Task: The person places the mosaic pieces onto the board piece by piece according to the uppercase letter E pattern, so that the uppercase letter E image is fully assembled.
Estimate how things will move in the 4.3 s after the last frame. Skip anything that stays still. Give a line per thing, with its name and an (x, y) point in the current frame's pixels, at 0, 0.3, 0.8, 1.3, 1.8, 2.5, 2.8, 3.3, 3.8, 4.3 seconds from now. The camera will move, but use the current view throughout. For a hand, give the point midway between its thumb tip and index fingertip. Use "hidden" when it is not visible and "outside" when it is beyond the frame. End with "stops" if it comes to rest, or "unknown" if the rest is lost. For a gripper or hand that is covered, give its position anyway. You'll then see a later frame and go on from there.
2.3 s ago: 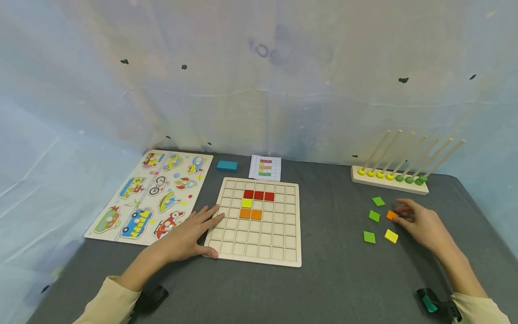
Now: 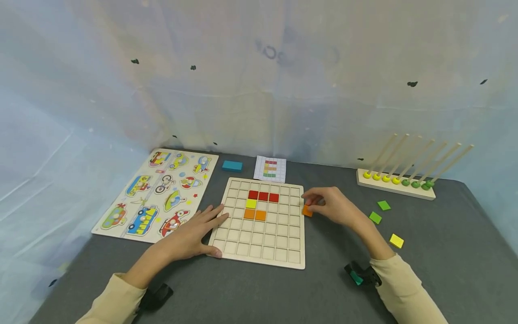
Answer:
orange square mosaic tile: (308, 212) (294, 213) (276, 213) (272, 217) stops
yellow square mosaic tile: (397, 240) (397, 240) (397, 240) (397, 240) (397, 240) (397, 240) (397, 240) (397, 241) (390, 239) (360, 223)
right hand: (302, 204) (288, 207) (269, 208) (264, 212) (273, 211) (357, 219) (383, 228) (387, 237) (384, 233) (355, 218)

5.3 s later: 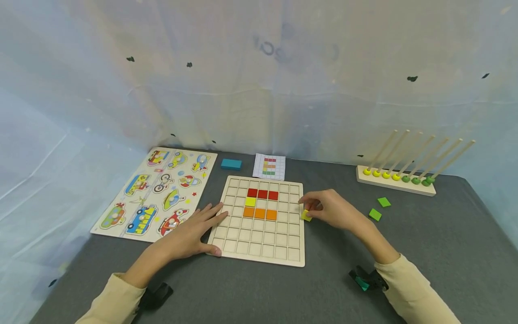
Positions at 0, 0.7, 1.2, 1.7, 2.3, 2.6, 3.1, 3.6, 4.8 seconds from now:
yellow square mosaic tile: (307, 215) (272, 217) (250, 219) (246, 223) stops
green square mosaic tile: (374, 238) (374, 238) (374, 238) (374, 238) (374, 238) (374, 238) (373, 238) (373, 238) (331, 228)
right hand: (300, 211) (265, 212) (242, 215) (238, 219) (250, 219) (284, 214) (332, 221) (364, 235) (323, 222)

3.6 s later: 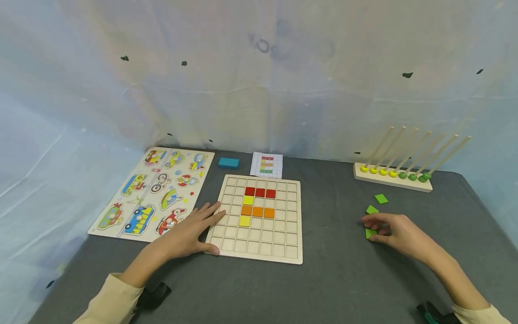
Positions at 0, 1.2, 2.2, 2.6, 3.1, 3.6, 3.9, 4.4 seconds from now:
green square mosaic tile: (370, 234) (328, 225) (285, 221) (268, 225) (251, 230) (243, 234) stops
right hand: (361, 231) (321, 220) (275, 217) (255, 220) (240, 224) (232, 231) (233, 233) (255, 224)

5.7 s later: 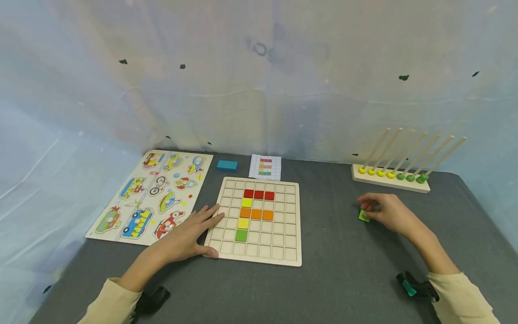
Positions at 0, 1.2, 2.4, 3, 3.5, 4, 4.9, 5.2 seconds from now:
green square mosaic tile: (364, 216) (311, 221) (257, 231) (254, 237) stops
green square mosaic tile: (379, 200) (379, 200) (379, 200) (379, 200) (379, 200) (375, 204) (370, 210) (355, 216)
right hand: (358, 209) (305, 216) (248, 226) (243, 234) (286, 210) (359, 196) (366, 203) (351, 208)

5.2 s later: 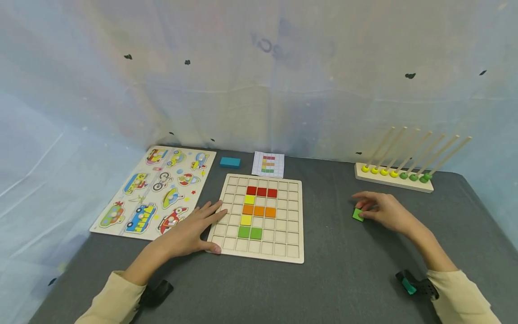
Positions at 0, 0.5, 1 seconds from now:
green square mosaic tile: (358, 214) (341, 221) (318, 223)
right hand: (353, 206) (335, 213) (312, 215)

